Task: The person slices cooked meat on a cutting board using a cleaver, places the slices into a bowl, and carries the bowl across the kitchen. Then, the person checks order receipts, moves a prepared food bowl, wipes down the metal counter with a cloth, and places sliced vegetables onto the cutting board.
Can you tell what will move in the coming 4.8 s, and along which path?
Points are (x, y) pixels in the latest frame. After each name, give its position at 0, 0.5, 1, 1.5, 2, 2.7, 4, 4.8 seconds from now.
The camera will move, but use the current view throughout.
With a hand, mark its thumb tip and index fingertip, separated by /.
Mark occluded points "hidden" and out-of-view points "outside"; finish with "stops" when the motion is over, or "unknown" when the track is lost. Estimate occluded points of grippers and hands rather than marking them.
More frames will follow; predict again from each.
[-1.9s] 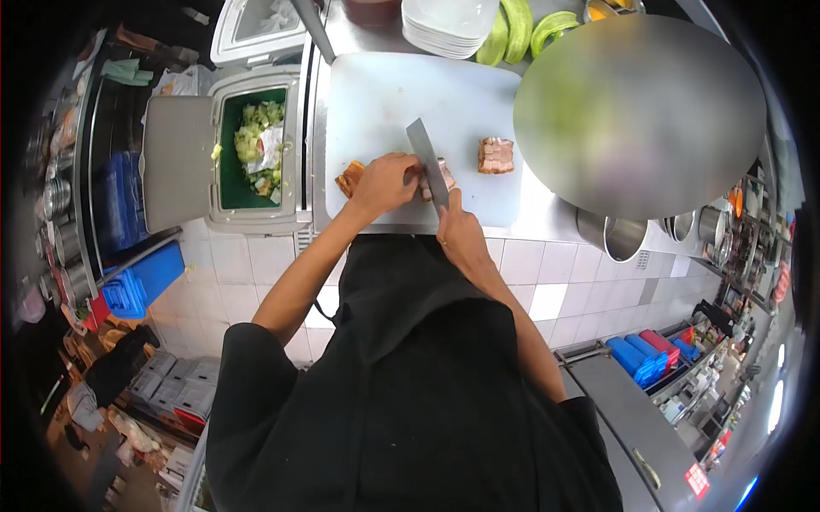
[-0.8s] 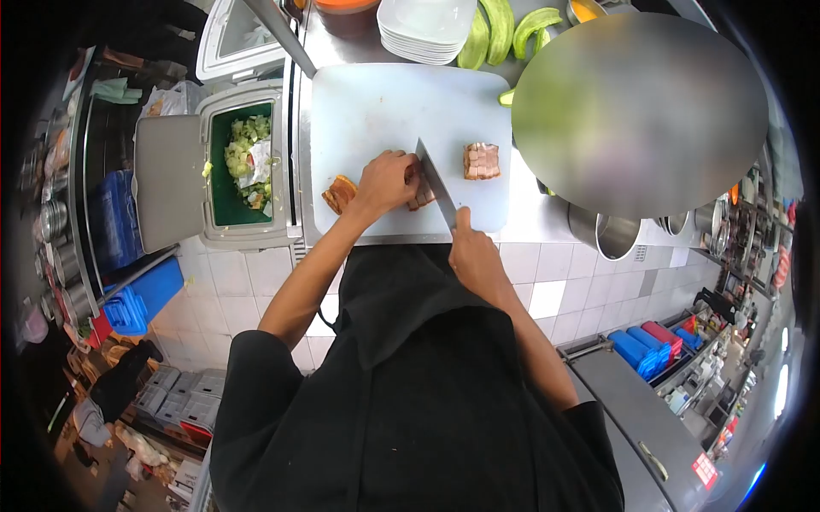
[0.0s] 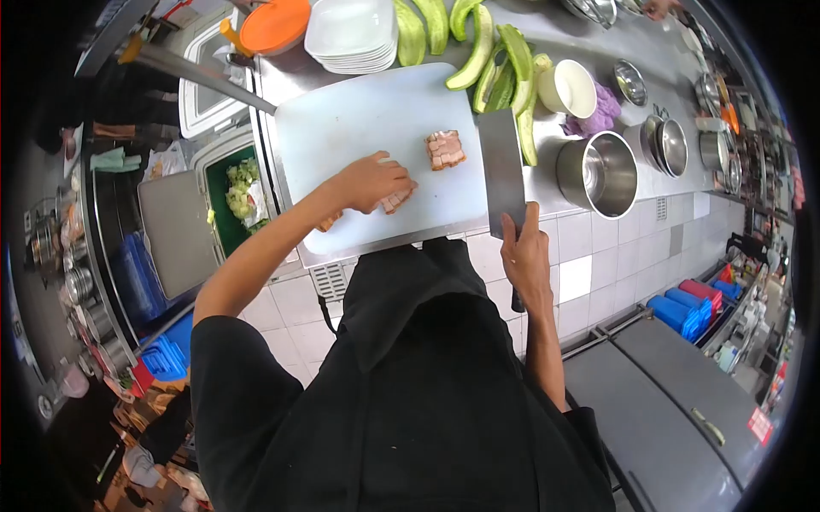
steel cleaver: (502, 173) (542, 215) (551, 219) (548, 211) (527, 196) (439, 186) (395, 182) (390, 178)
pale pork belly piece: (397, 195) (455, 150) (453, 155) (449, 156) (445, 147) stops
browned pork belly piece: (329, 221) (329, 221) (329, 221) (329, 221) (329, 221) (395, 171) (390, 192) (389, 191)
left hand: (373, 195)/(413, 180) (438, 142)/(471, 141) (433, 147)/(471, 151) (436, 153)/(466, 150) (349, 149)/(346, 102) (373, 194)/(365, 168) (385, 204)/(372, 175) (385, 200)/(374, 173)
right hand: (507, 214)/(520, 213) (538, 248)/(549, 250) (545, 252)/(554, 254) (544, 244)/(555, 243) (525, 229)/(537, 227) (460, 225)/(469, 217) (424, 224)/(429, 213) (422, 230)/(420, 210)

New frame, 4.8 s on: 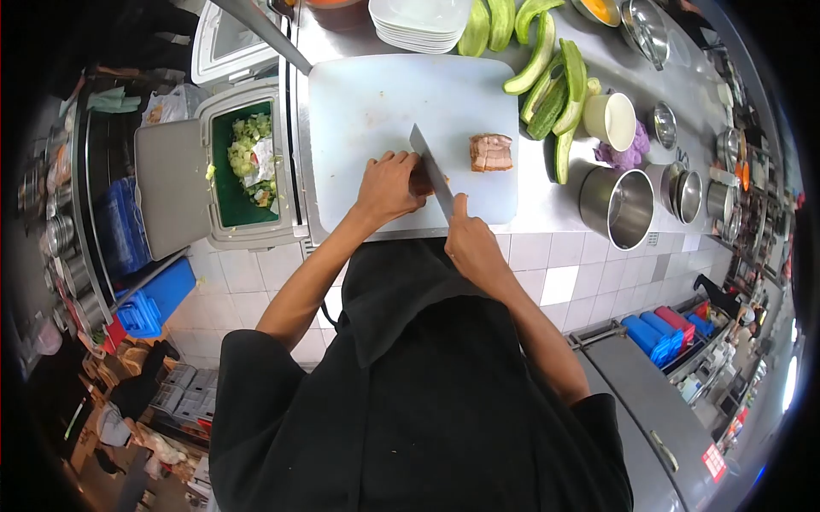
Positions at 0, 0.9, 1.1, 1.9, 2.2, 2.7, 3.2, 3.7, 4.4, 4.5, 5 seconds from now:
steel cleaver: (432, 172) (433, 166) (431, 178) (428, 181) (421, 165) (450, 169) (450, 175) (449, 178) (368, 104) (359, 107) (365, 102)
left hand: (419, 192)/(414, 161) (414, 194)/(406, 163) (414, 195)/(409, 165) (415, 191)/(410, 167) (415, 190)/(408, 168) (437, 189)/(423, 153) (438, 184)/(428, 160) (437, 183)/(428, 158) (362, 204)/(354, 203) (359, 207)/(350, 207) (425, 203)/(406, 167)
right hand: (455, 231)/(458, 211) (453, 221)/(463, 207) (455, 240)/(460, 219) (448, 237)/(453, 221) (438, 220)/(445, 206) (472, 214)/(481, 205) (478, 232)/(480, 209) (467, 223)/(473, 207) (428, 104)/(419, 97) (421, 97)/(411, 93) (446, 170)/(433, 154)

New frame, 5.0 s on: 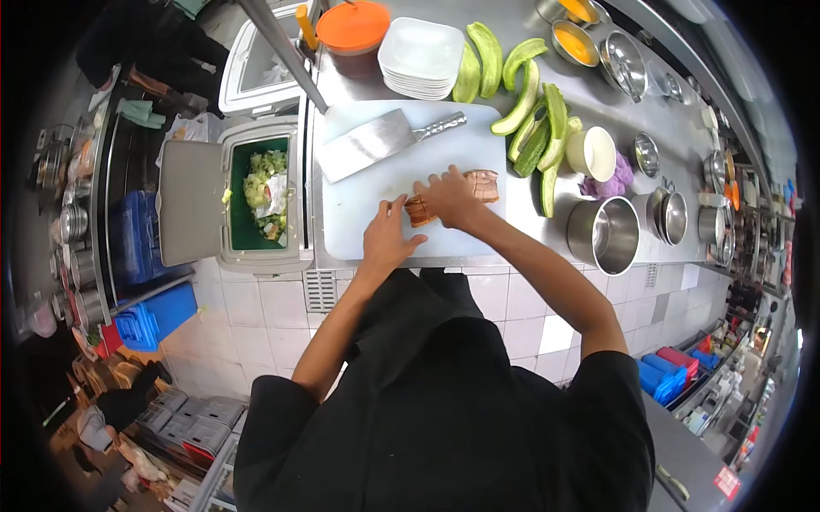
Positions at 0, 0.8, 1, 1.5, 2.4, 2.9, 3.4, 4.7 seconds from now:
browned pork belly piece: (420, 210) (486, 186) (490, 181) (487, 188) (586, 164) (596, 164) (604, 165) (692, 216)
white paper bowl: (593, 152) (593, 152) (593, 152) (593, 152) (593, 152) (593, 152) (589, 160) (692, 218)
left hand: (420, 230)/(404, 198) (477, 198)/(477, 167) (481, 195)/(472, 168) (475, 178)/(464, 181) (590, 155)/(562, 142) (606, 169)/(606, 154) (615, 158)/(611, 151) (619, 169)/(620, 161)
right hand: (439, 202)/(428, 188) (499, 195)/(496, 174) (496, 194)/(500, 170) (499, 180)/(488, 180) (578, 164)/(562, 150) (595, 162)/(599, 147) (591, 165)/(592, 150) (674, 234)/(667, 225)

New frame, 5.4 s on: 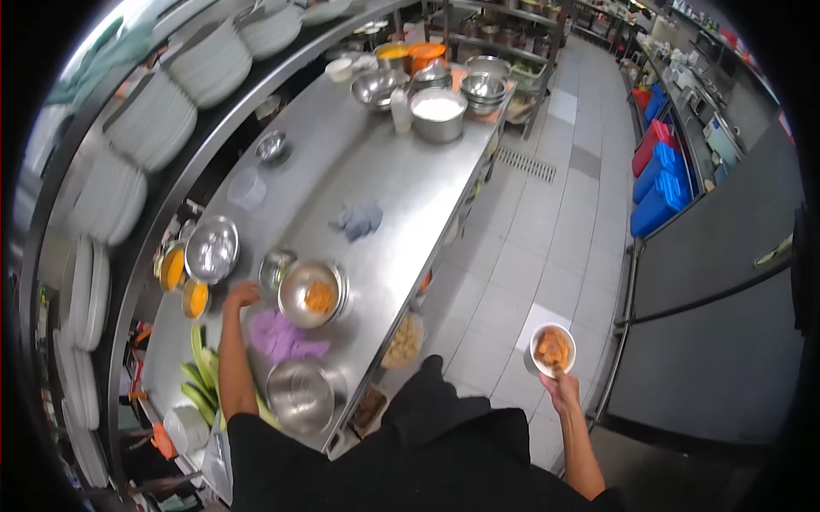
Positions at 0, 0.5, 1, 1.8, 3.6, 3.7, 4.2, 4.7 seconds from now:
browned pork belly piece: (552, 348) (609, 260) (639, 214) (652, 129) hidden hidden hidden hidden
white paper bowl: (552, 349) (610, 256) (641, 209) (653, 125) hidden hidden hidden hidden
left hand: (262, 292)/(260, 280) (358, 215)/(347, 213) (428, 202)/(417, 201) (589, 83)/(585, 85) (620, 76)/(618, 78) (623, 78)/(621, 81) (633, 109)/(631, 115) (627, 113)/(627, 118)
right hand: (554, 366)/(552, 361) (611, 276)/(608, 275) (639, 219)/(638, 224) (654, 133)/(652, 135) (652, 56)/(650, 56) (636, 54)/(633, 54) (626, 88)/(623, 92) (606, 99)/(603, 101)

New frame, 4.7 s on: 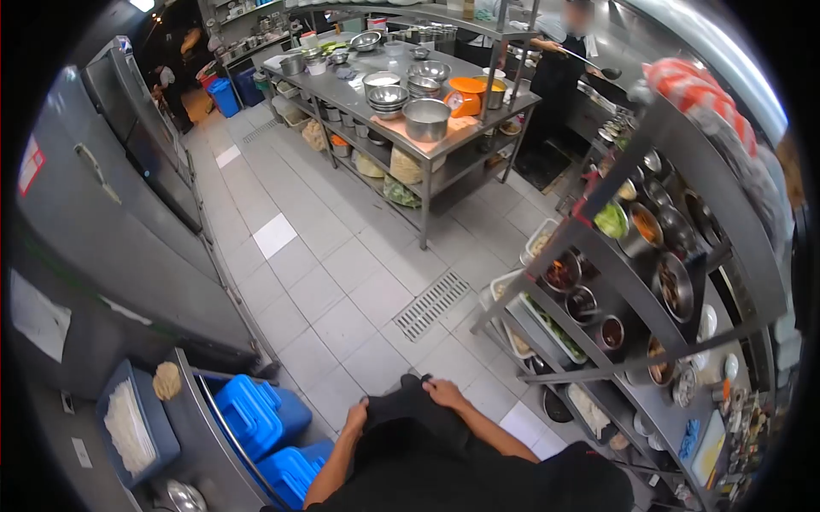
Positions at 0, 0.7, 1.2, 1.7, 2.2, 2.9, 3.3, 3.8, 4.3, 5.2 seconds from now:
stacked steel bowl with orange food: hidden (314, 56) (314, 56) (314, 56) (319, 58) (354, 54) (375, 49) (375, 49) (375, 49) (417, 43)
small steel bowl with green sauce: hidden (340, 59) (340, 59) (340, 59) (340, 59) (340, 59) (340, 59) (348, 57) (369, 56) (368, 52)
left hand: (366, 393)/(368, 403) (339, 200)/(344, 210) (309, 131)/(315, 136) (292, 69)/(293, 75) (312, 59)/(317, 66) (344, 48)/(346, 59) (340, 54)/(344, 61) (343, 60)/(340, 63) (366, 57)/(366, 65) (426, 47)/(431, 60)
right hand: (422, 382)/(429, 385) (338, 200)/(338, 216) (307, 137)/(314, 150) (310, 117)/(316, 118) (319, 83)/(325, 85) (352, 76)/(354, 75) (353, 69)/(355, 71) (346, 67)/(348, 69) (344, 80)/(346, 83) (348, 89)/(350, 92)

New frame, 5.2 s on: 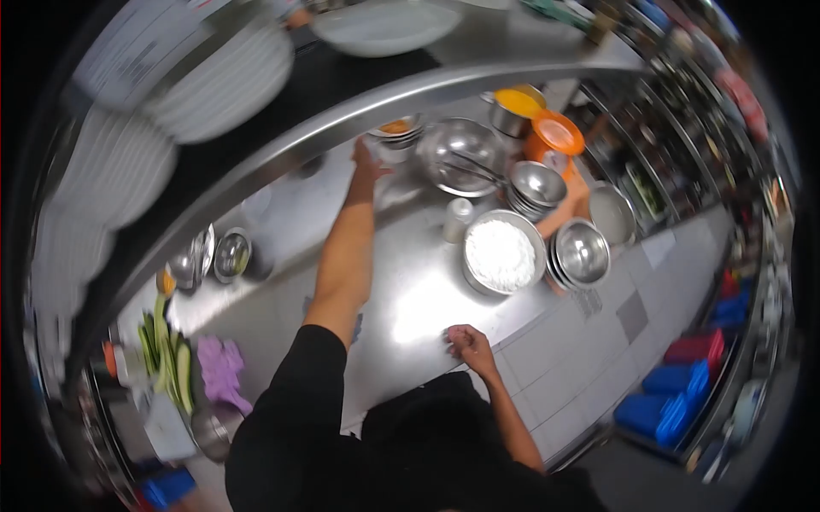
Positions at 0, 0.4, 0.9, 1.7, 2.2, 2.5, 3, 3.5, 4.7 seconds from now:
white order receipt: hidden outside outside outside outside outside outside (129, 38) (169, 29)
left hand: (364, 122)/(365, 136) (330, 267)/(340, 267) (262, 437)/(258, 428) unknown
right hand: (452, 332)/(449, 330) (388, 305)/(380, 282) (77, 271)/(98, 227) unknown

